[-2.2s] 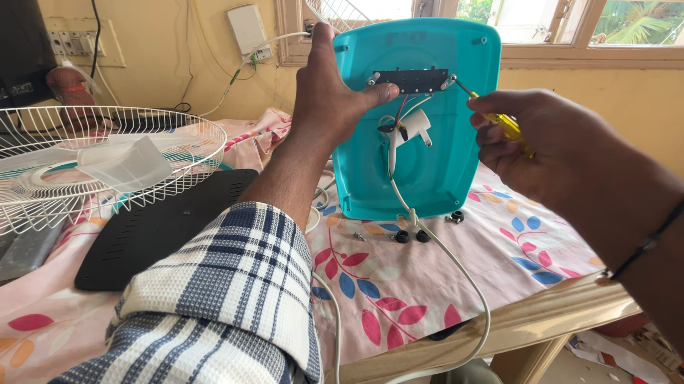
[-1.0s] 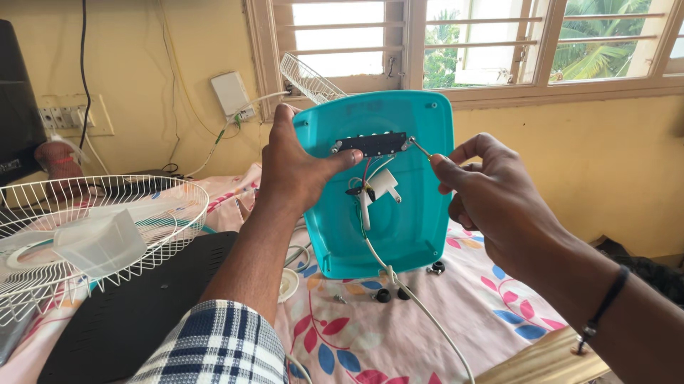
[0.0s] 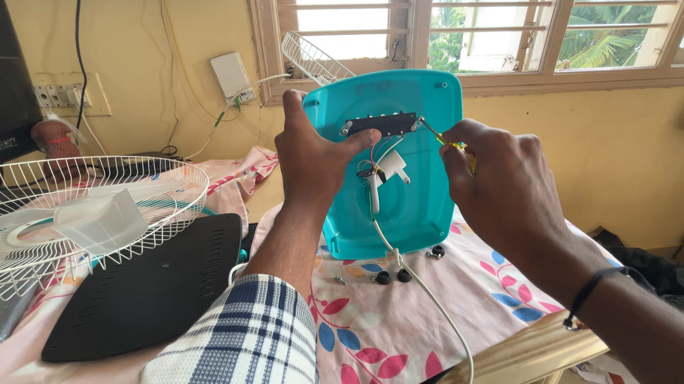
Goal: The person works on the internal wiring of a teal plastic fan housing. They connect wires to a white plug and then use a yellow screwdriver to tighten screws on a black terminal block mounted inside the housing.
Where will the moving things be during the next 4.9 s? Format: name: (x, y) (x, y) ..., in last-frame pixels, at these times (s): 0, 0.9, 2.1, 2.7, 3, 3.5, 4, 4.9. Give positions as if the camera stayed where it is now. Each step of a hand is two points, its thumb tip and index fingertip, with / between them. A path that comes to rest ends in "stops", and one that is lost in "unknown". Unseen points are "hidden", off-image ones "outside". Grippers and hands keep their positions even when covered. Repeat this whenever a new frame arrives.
right hand: (447, 149)/(445, 138) (457, 128)/(456, 139) (458, 129)/(444, 149) (450, 146)/(455, 141) (442, 143)/(443, 138) (462, 127)/(452, 141) (444, 143)/(457, 143) (459, 126)/(455, 142)

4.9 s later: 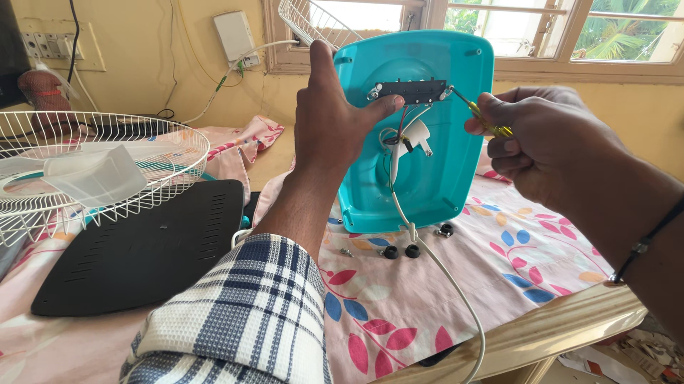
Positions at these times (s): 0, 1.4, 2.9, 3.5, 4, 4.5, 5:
left hand: (401, 99)/(336, 56) (397, 89)/(342, 52) (392, 86)/(338, 50) (386, 92)/(322, 36) (385, 90)/(337, 38) (385, 90)/(335, 50) (408, 78)/outside
right hand: (490, 96)/(483, 113) (487, 100)/(489, 117) (483, 96)/(477, 107) (482, 112)/(487, 120) (482, 103)/(484, 117) (484, 96)/(478, 115) (486, 120)/(491, 118)

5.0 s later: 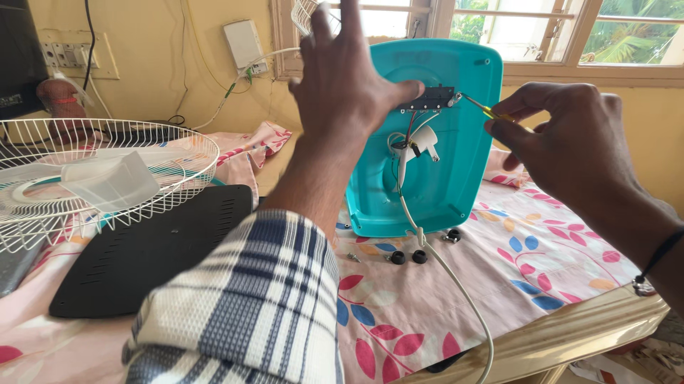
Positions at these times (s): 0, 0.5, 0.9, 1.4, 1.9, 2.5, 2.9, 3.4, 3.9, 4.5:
left hand: (416, 85)/outside (415, 91)/(369, 52) (408, 96)/(367, 48) (407, 97)/(368, 49) (409, 97)/(379, 54) (401, 99)/(378, 55) (399, 94)/(365, 48) (410, 103)/(387, 100) (412, 107)/(373, 111) (408, 107)/(364, 124)
right hand: (494, 127)/(500, 124) (502, 129)/(509, 112) (497, 130)/(500, 117) (492, 120)/(492, 107) (496, 109)/(501, 110) (503, 105)/(486, 125) (493, 113)/(497, 119) (501, 115)/(499, 100) (496, 111)/(491, 107) (501, 106)/(483, 112)

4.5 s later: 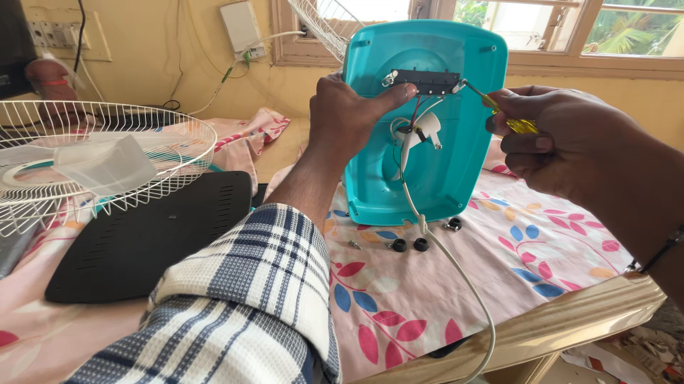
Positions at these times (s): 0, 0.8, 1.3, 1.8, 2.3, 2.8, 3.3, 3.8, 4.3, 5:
yellow screwdriver: (501, 112) (499, 113) (501, 101) (506, 97) (502, 110) (496, 109) (515, 100) (520, 97) (516, 104) (506, 95)
left hand: (410, 93)/(364, 110) (405, 93)/(389, 88) (406, 89)/(392, 84) (411, 96)/(369, 103) (410, 97)/(381, 101) (409, 92)/(388, 77) (404, 96)/(377, 92) (403, 94)/(380, 90) (404, 94)/(383, 89) (405, 94)/(379, 98)
right hand: (503, 92)/(485, 99) (492, 123)/(497, 93) (493, 107)/(501, 109) (502, 91)/(508, 105) (504, 95)/(498, 116) (499, 104)/(506, 108) (515, 110)/(529, 77) (512, 109)/(525, 93) (529, 128)/(523, 93) (500, 107)/(498, 87)

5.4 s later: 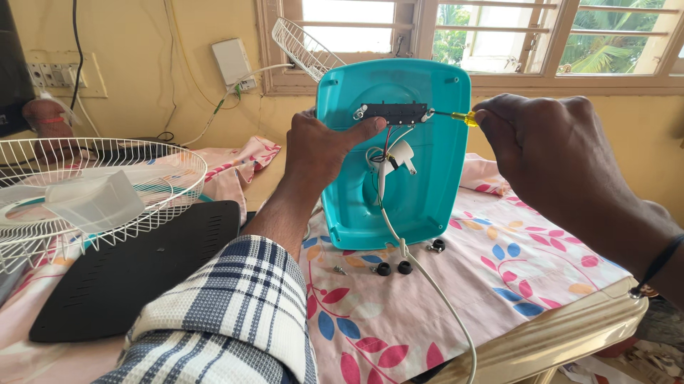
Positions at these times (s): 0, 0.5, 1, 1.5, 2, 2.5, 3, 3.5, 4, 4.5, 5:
yellow screwdriver: (481, 121) (480, 122) (481, 128) (478, 135) (486, 127) (482, 132) (455, 129) (440, 177) (401, 146) (402, 140) (402, 139)
left hand: (383, 124)/(354, 125) (380, 124)/(326, 126) (379, 124)/(361, 133) (374, 125)/(361, 125) (374, 136)/(361, 116) (373, 140)/(356, 120) (370, 132)/(354, 120) (368, 133)/(345, 122) (366, 130)/(358, 118) stops
right hand: (480, 111)/(479, 113) (485, 111)/(487, 120) (499, 117)/(492, 150) (495, 124)/(486, 150) (502, 127)/(495, 140) (499, 141)/(495, 139) (468, 138)/(457, 132) (444, 184)/(433, 170) (409, 157)/(405, 139) (409, 153)/(405, 135) (410, 146)/(407, 135)

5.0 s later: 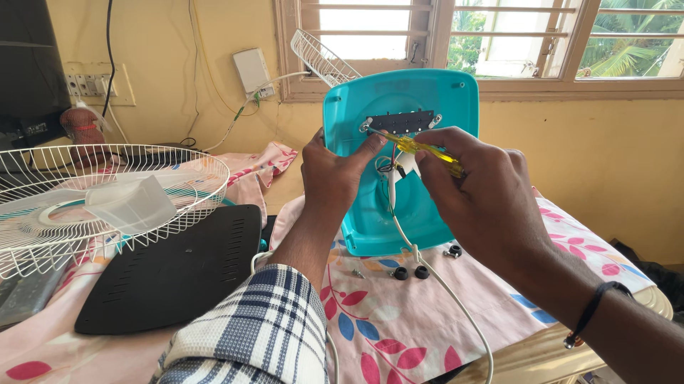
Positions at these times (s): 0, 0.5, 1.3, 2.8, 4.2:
right hand: (424, 156)/(421, 144) (407, 147)/(407, 139) (406, 142)/(425, 135) (405, 135)/(417, 133) (400, 150)/(414, 141)

